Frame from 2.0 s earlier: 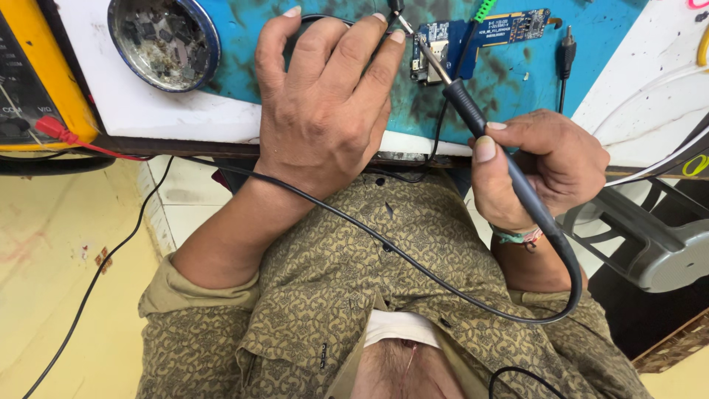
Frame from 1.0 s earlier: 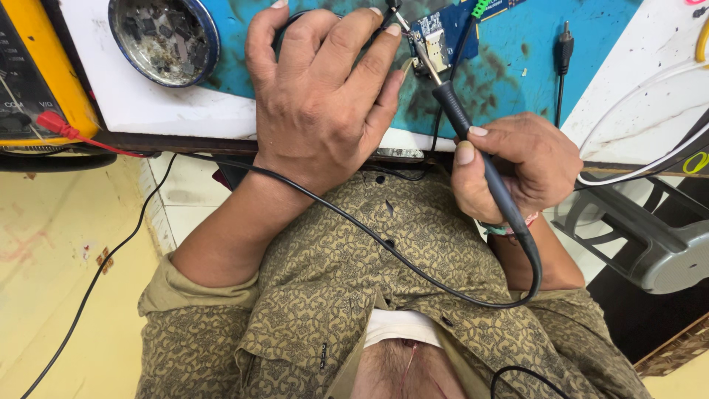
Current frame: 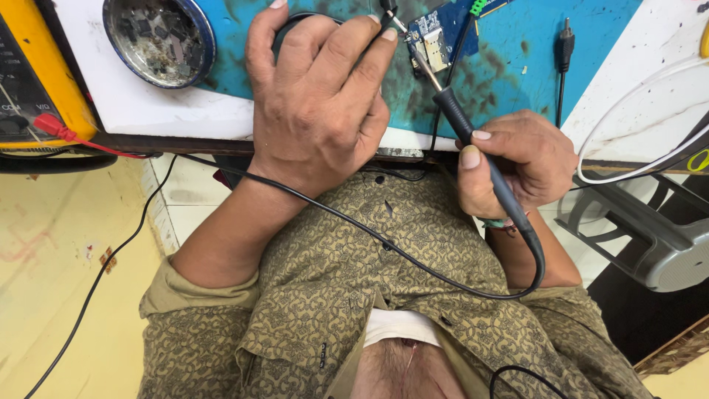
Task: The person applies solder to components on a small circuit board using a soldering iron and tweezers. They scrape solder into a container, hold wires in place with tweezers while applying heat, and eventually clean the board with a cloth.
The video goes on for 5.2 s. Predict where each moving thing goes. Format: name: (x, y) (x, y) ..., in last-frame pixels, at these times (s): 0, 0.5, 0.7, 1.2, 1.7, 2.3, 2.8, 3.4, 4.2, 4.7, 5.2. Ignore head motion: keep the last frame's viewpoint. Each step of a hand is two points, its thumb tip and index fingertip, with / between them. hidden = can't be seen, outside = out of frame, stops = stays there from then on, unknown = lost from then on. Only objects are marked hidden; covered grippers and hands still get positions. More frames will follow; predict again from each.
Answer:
soldering iron with dark handle: (469, 136) (461, 141) (458, 139) (456, 137) stops
right hand: (470, 142)/(487, 139) (463, 144)/(477, 143) (458, 142)/(473, 143) (456, 139)/(468, 139) (455, 138)/(466, 141) (448, 138)/(459, 143) (450, 139)/(460, 140) (449, 141)/(460, 143) stops

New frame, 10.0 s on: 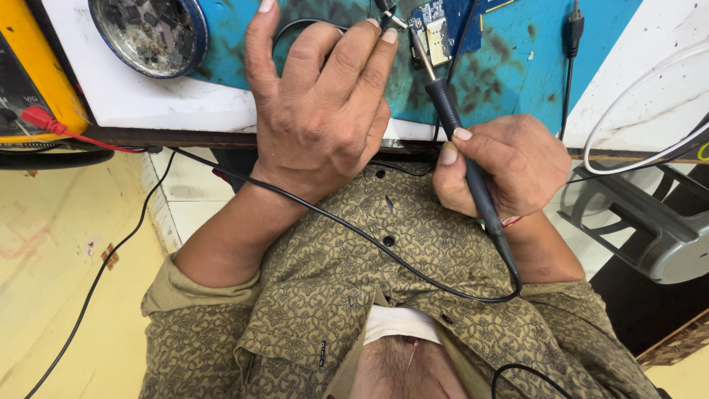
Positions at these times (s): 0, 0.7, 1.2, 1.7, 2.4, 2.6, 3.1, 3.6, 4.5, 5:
soldering iron with dark handle: (453, 129) (457, 131) (454, 130) (457, 130) (476, 53) (446, 40) (435, 73) (417, 71) stops
black probe lead with metal tip: (388, 12) (384, 14) (387, 14) (387, 16) (378, 33) (379, 37) (363, 42) (353, 37) stops
left hand: (362, 95)/(379, 37) (358, 94)/(374, 39) (362, 93)/(378, 38) (361, 96)/(376, 40) (348, 95)/(370, 61) (349, 94)/(368, 65) (339, 89)/(348, 71) (336, 86)/(344, 71) (331, 87)/(342, 70) (327, 84)/(338, 67)
right hand: (453, 137)/(465, 140) (459, 139)/(471, 140) (452, 137)/(468, 139) (457, 139)/(470, 140) (439, 76)/(461, 61) (436, 67)/(431, 41) (444, 54)/(422, 23) (401, 65)/(398, 26) (400, 70)/(401, 25) (424, 64)/(402, 17)

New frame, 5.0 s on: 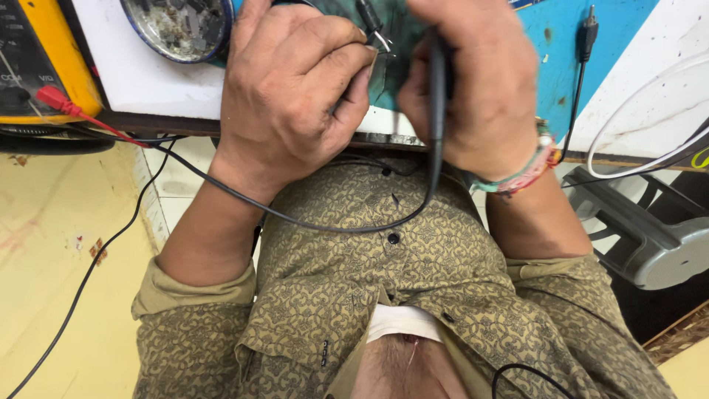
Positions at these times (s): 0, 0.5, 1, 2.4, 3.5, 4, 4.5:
soldering iron with dark handle: (439, 72) (478, 66) (632, 50) (410, 51) (412, 48) (424, 48) (437, 47)
black probe lead with metal tip: (374, 31) (376, 34) (377, 33) (360, 45) hidden hidden hidden
left hand: (346, 76)/(360, 59) (348, 85)/(360, 63) (337, 68)/(351, 40) (317, 86)/(326, 45) (321, 51)/(344, 5) (321, 56)/(349, 3) (319, 66)/(342, 10)
right hand: (444, 60)/(432, 10) (469, 29)/(474, 1) (551, 54)/(608, 61) (437, 25)/(403, 27) (423, 29)/(420, 16) unknown

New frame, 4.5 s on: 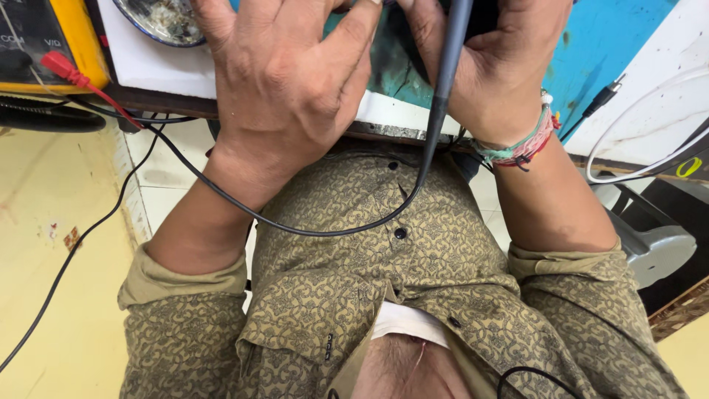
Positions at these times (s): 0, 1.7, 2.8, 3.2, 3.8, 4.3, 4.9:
soldering iron with dark handle: (453, 47) (651, 96) (475, 18) (460, 25) (451, 40) (449, 42) (448, 45)
metal tweezers: hidden hidden (304, 51) (309, 28) stops
right hand: (418, 0)/outside (596, 54)/(688, 26) (443, 24)/(457, 14) (444, 36)/(444, 21) (442, 32)/(441, 22) (439, 33)/(440, 23) (435, 31)/(436, 21)

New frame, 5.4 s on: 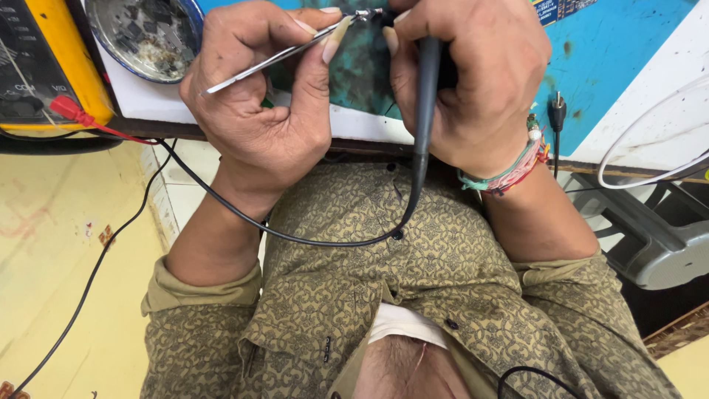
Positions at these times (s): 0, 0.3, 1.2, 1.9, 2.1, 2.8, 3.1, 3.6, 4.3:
soldering iron with dark handle: (430, 55) (420, 53) (477, 96) (415, 127) (411, 125) (409, 125) (410, 122) (410, 124) (401, 124)
metal tweezers: (281, 55) (279, 57) (269, 64) (268, 57) (267, 56) (264, 56) (264, 58) (265, 59) (255, 64)
black probe lead with metal tip: (376, 13) (360, 14) (367, 11) (369, 6) (369, 5) (365, 4) (366, 4) (363, 5) (352, 10)
left hand: (328, 33)/(297, 29) (326, 34)/(297, 28) (318, 35)/(281, 27) (316, 32)/(274, 26) (318, 31)/(273, 24) (312, 30)/(267, 27) (312, 32)/(267, 29) (310, 34)/(264, 31) (302, 34)/(259, 33)
right hand: (419, 52)/(414, 38) (394, 30)/(407, 9) (449, 134)/(481, 74) (409, 135)/(411, 125) (406, 135)/(408, 125) (406, 134)/(406, 125) (405, 131)/(405, 121) (404, 134)/(408, 123) (398, 135)/(397, 125)

